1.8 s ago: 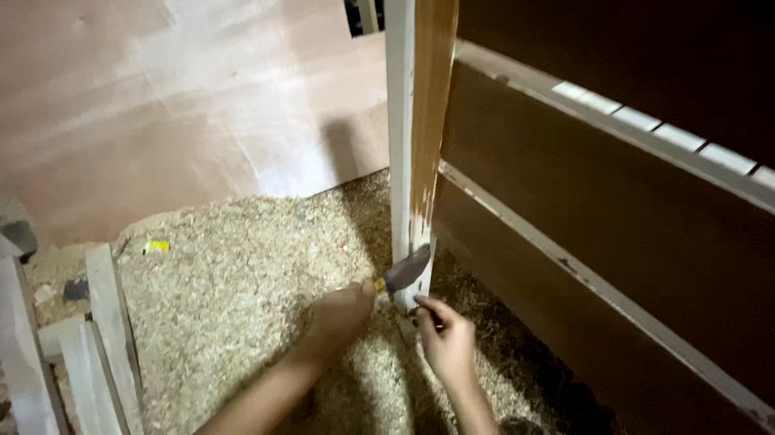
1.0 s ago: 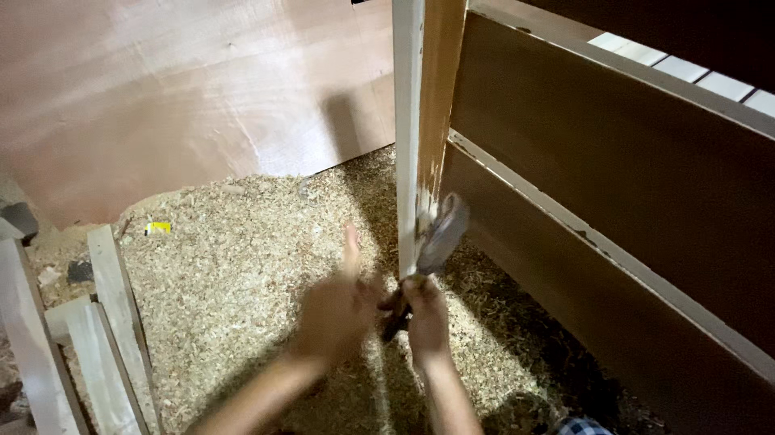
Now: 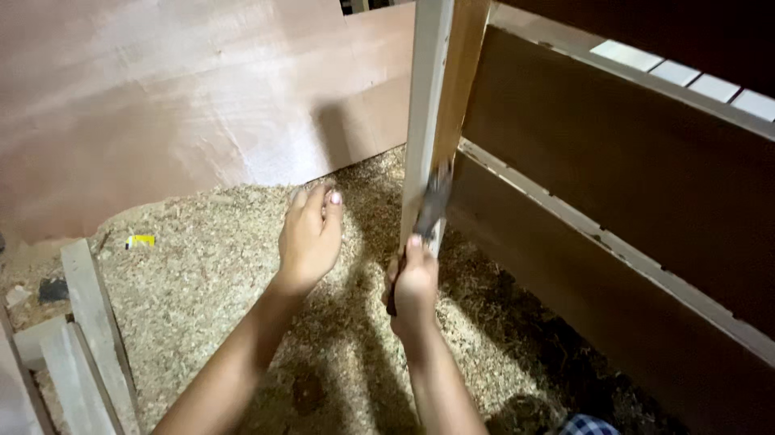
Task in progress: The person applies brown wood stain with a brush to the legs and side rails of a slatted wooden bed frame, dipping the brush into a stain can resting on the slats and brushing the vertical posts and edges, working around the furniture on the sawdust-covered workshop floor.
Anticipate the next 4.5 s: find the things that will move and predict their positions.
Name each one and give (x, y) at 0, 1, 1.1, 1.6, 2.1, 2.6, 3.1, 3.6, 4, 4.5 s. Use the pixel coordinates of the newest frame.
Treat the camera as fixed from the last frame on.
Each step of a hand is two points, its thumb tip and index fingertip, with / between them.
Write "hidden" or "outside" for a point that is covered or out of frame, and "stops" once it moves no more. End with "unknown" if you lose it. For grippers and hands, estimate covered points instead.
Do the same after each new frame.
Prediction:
paintbrush with yellow handle, stained brown: (426, 221) (410, 252) (426, 228) (432, 183) (419, 232) (417, 261) (434, 250) (413, 268) (420, 262) (425, 250)
left hand: (334, 194)/(327, 181) (319, 200)/(317, 190) (318, 201)/(317, 191) (339, 197)/(336, 189) (323, 208)/(321, 200) (331, 227)/(327, 217) (339, 240)/(331, 232) (347, 236)/(340, 229) stops
right hand: (418, 239)/(399, 256) (399, 271)/(386, 296) (412, 262)/(399, 286) (418, 190)/(399, 228) (400, 256)/(385, 271) (407, 271)/(398, 287) (422, 271)/(402, 271) (406, 275)/(396, 268) (408, 280)/(394, 291) (421, 267)/(411, 280)

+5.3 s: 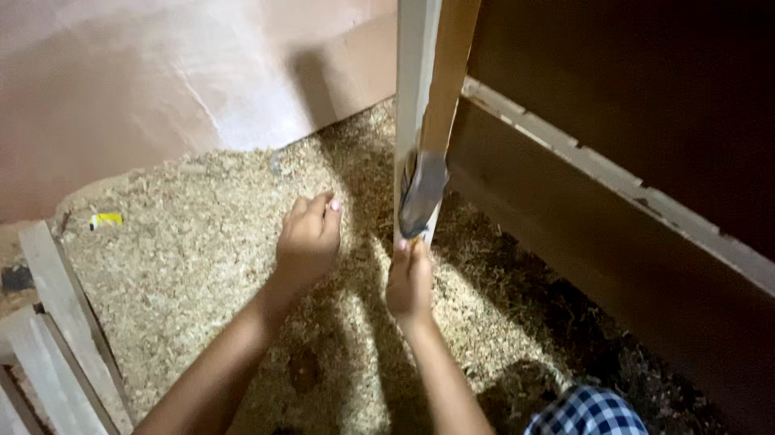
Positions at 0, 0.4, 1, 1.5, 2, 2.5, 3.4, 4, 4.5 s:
paintbrush with yellow handle, stained brown: (418, 211) (432, 266) (424, 238) (416, 256) (414, 252) (422, 241) (458, 264) (451, 263) (443, 260)
left hand: (333, 205)/(328, 196) (330, 213)/(325, 202) (342, 226)/(336, 213) (347, 221)/(336, 215) (351, 223)/(339, 219) (352, 230)/(342, 218) (342, 229)/(331, 220) (354, 236)/(338, 225) (347, 233)/(329, 220)
right hand: (398, 237)/(388, 250) (423, 273)/(408, 293) (421, 250)/(406, 256) (410, 266)/(393, 275) (403, 270)/(390, 276) (414, 251)/(402, 262) (451, 276)/(444, 293) (446, 276)/(452, 284) (444, 278)/(441, 284)

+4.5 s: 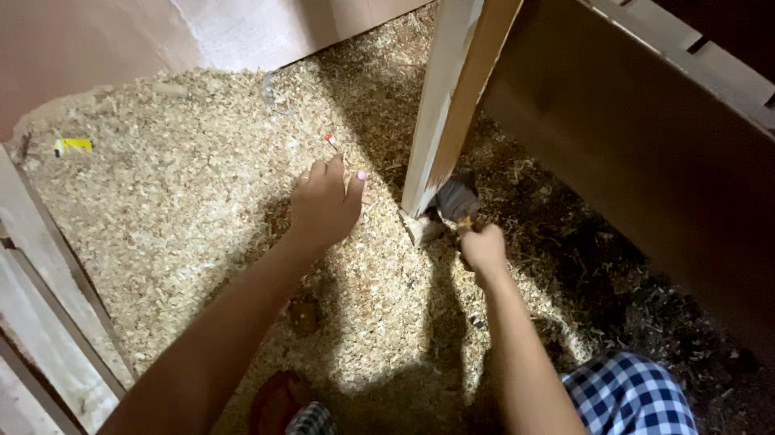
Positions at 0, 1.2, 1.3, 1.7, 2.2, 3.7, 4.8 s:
paintbrush with yellow handle, stained brown: (459, 208) (447, 201) (453, 197) (450, 194) (446, 197) (469, 206) (450, 203)
left hand: (361, 172)/(338, 156) (384, 181)/(366, 165) (386, 186)/(368, 182) (391, 184)/(374, 178) (386, 182)/(370, 181) (375, 180)/(357, 184) (383, 184)/(364, 183)
right hand: (460, 227)/(455, 233) (449, 232)/(447, 235) (451, 225)/(457, 231) (450, 225)/(451, 236) (437, 239)/(437, 237) (469, 234)/(466, 236) (457, 228)/(448, 235)

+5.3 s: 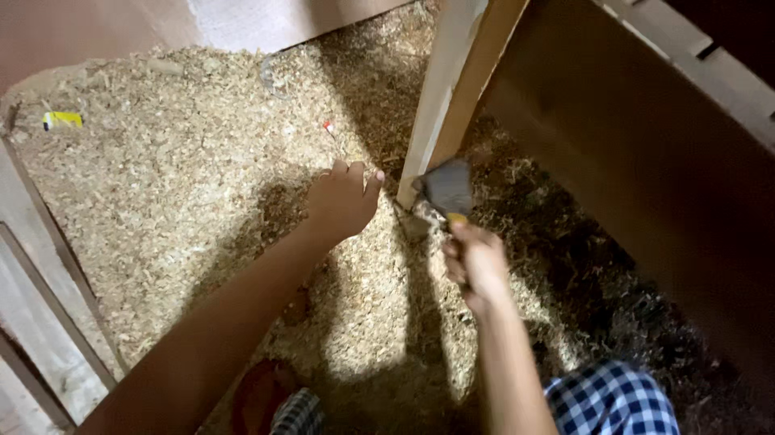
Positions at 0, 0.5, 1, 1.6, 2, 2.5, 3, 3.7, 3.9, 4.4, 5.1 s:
paintbrush with yellow handle, stained brown: (451, 199) (474, 199) (460, 211) (425, 225) (451, 212) (433, 229) (442, 208) (432, 218) (469, 217) (453, 226) (442, 217)
left hand: (377, 177)/(358, 176) (383, 174)/(364, 169) (373, 176)/(356, 179) (391, 167)/(373, 168) (373, 173)/(357, 177) (386, 168)/(370, 169) (365, 169)/(350, 179) (388, 162)/(371, 158) (397, 169)/(380, 168) (411, 158)/(394, 159) (405, 171)/(386, 170)
right hand: (460, 230)/(448, 229) (478, 230)/(467, 234) (457, 220)/(453, 232) (439, 243)/(432, 252) (457, 215)/(455, 231) (451, 248)/(444, 259) (445, 230)/(436, 234) (443, 242)/(437, 249) (472, 233)/(465, 246) (460, 247)/(460, 248) (448, 236)/(442, 252)

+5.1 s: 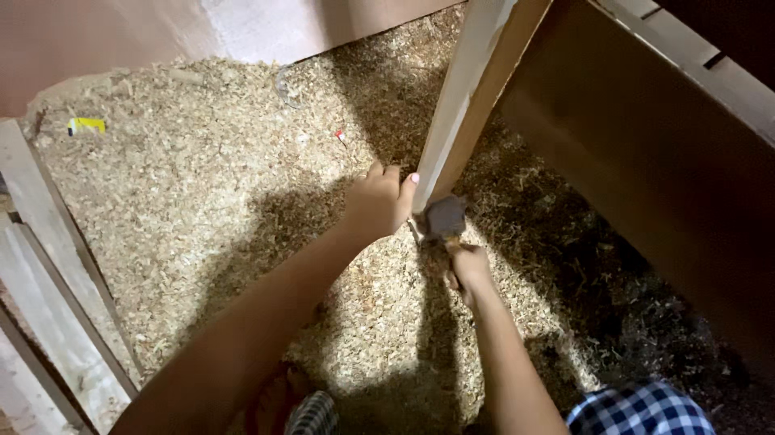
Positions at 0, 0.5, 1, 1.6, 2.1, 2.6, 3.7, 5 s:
paintbrush with yellow handle, stained brown: (447, 224) (457, 207) (472, 224) (459, 210) (453, 215) (498, 173) (433, 232) (450, 210)
left hand: (413, 178)/(394, 177) (407, 177)/(388, 176) (404, 179)/(387, 180) (396, 181)/(378, 186) (402, 179)/(383, 185) (395, 166)/(377, 166) (393, 172)/(376, 176) (374, 176)/(358, 181)
right hand: (454, 242)/(447, 257) (466, 227)/(458, 241) (475, 244)/(468, 248) (457, 227)/(452, 238) (451, 224)/(449, 232) (501, 211)/(485, 215) (445, 251)/(437, 261) (447, 228)/(442, 238)

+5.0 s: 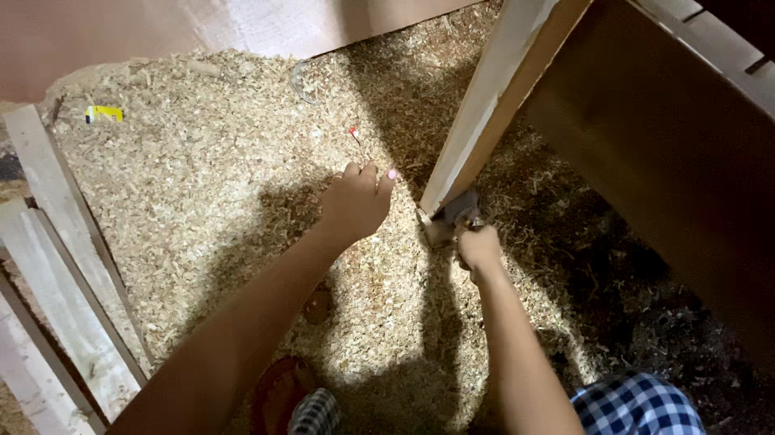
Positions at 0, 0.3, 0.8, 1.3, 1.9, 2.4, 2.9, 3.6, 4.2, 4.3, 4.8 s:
paintbrush with yellow handle, stained brown: (461, 211) (513, 195) (488, 191) (470, 169) (470, 202) (504, 173) (562, 81) hidden outside outside hidden
left hand: (388, 175)/(371, 179) (397, 171)/(382, 173) (402, 162)/(385, 171) (390, 135)/(370, 136) (390, 161)/(371, 163) (403, 133)/(387, 145) (433, 63)/(386, 104) unknown
right hand: (458, 230)/(452, 239) (517, 236)/(507, 236) (500, 233)/(488, 245) (511, 216)/(507, 213) (472, 219)/(471, 235) (511, 207)/(520, 226) (584, 141)/(594, 146) unknown

